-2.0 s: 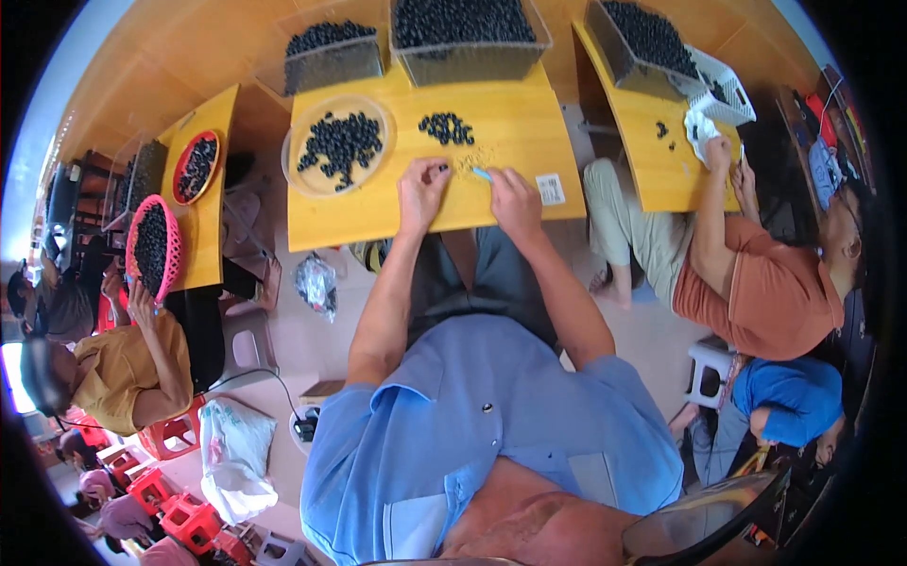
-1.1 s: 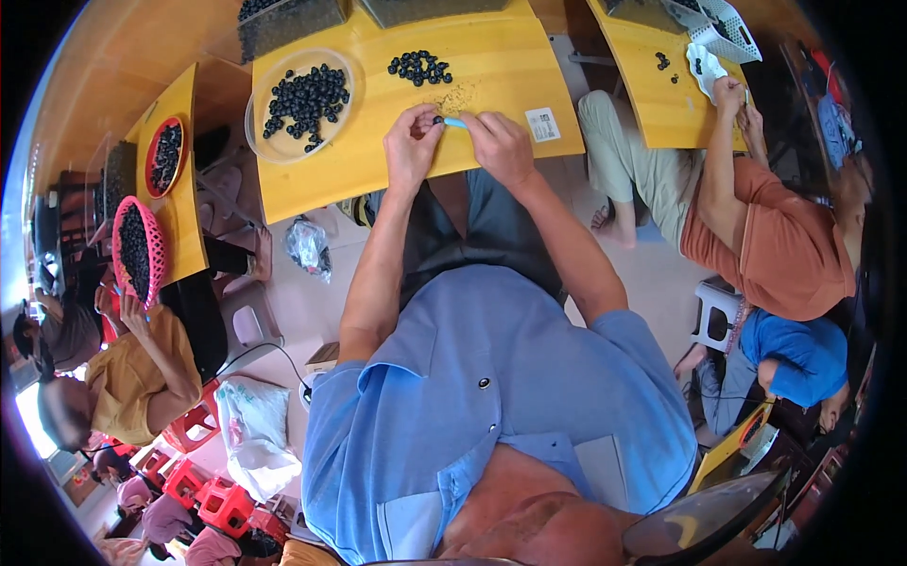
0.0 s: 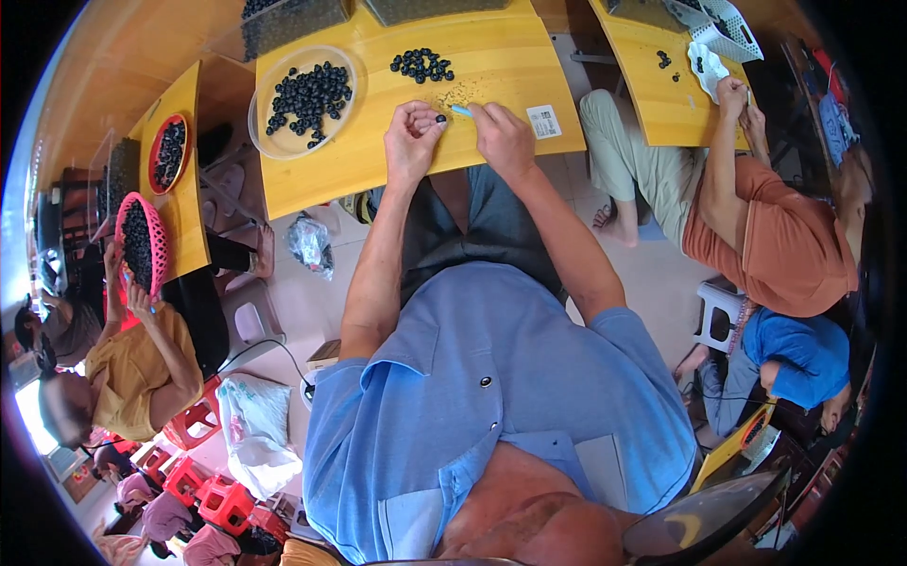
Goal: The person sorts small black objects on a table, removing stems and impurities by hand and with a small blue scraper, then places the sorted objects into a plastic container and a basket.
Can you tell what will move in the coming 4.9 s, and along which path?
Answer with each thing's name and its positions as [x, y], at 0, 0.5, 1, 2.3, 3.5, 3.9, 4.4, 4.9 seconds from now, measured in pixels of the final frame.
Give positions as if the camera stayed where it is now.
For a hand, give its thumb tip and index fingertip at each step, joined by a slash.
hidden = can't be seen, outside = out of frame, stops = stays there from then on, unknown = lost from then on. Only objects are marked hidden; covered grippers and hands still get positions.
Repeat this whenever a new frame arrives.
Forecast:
left hand: [442, 122]/[427, 103] [401, 114]/[399, 106] [400, 82]/[405, 71] [440, 115]/[432, 107] [420, 113]/[414, 101] [331, 89]/[329, 77] [396, 67]/[389, 63] [403, 82]/[395, 77]

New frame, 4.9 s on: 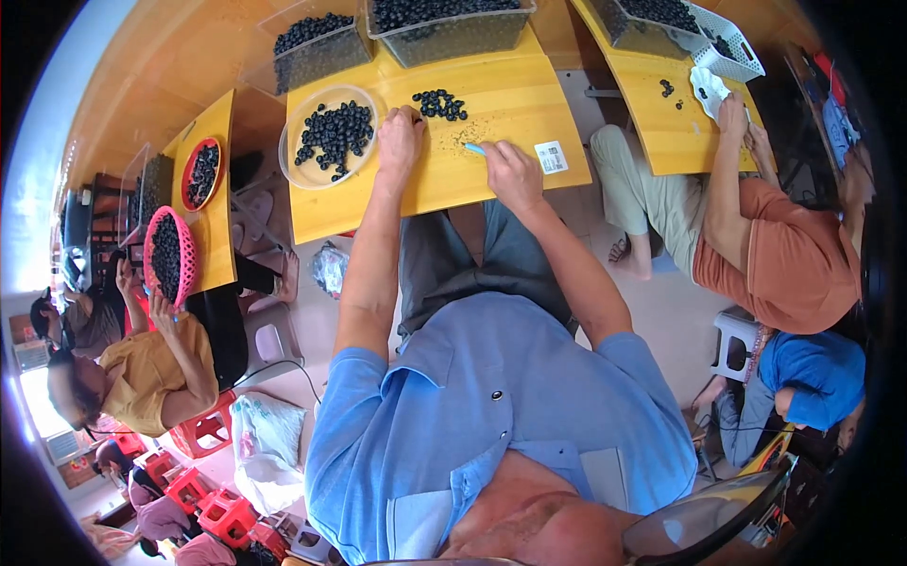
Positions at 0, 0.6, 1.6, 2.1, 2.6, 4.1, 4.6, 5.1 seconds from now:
small black oval object: [418, 120] [454, 148] [457, 147] [457, 149] [458, 149] hidden hidden hidden
small black oval object: hidden hidden hidden hidden hidden hidden [420, 119] [439, 136]
left hand: [422, 121]/[415, 116] [456, 152]/[450, 145] [458, 151]/[447, 139] [460, 152]/[450, 142] [461, 153]/[451, 143] [424, 112]/[422, 102] [423, 123]/[416, 115] [436, 139]/[432, 131]

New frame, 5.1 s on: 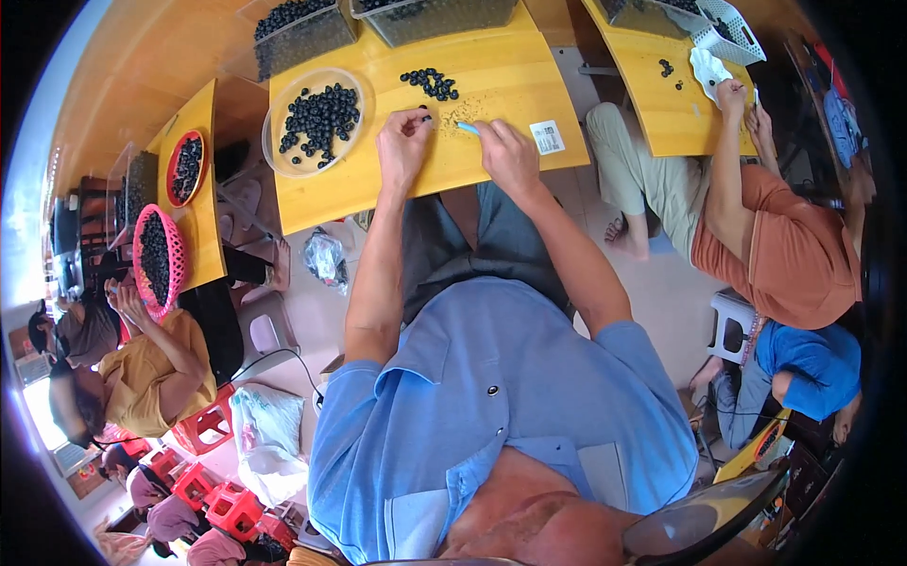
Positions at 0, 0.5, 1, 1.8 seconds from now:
small black oval object: [427, 117] [445, 130] [447, 131] [438, 129]
left hand: [424, 121]/[420, 112] [448, 134]/[438, 121] [450, 136]/[441, 121] [439, 135]/[432, 124]

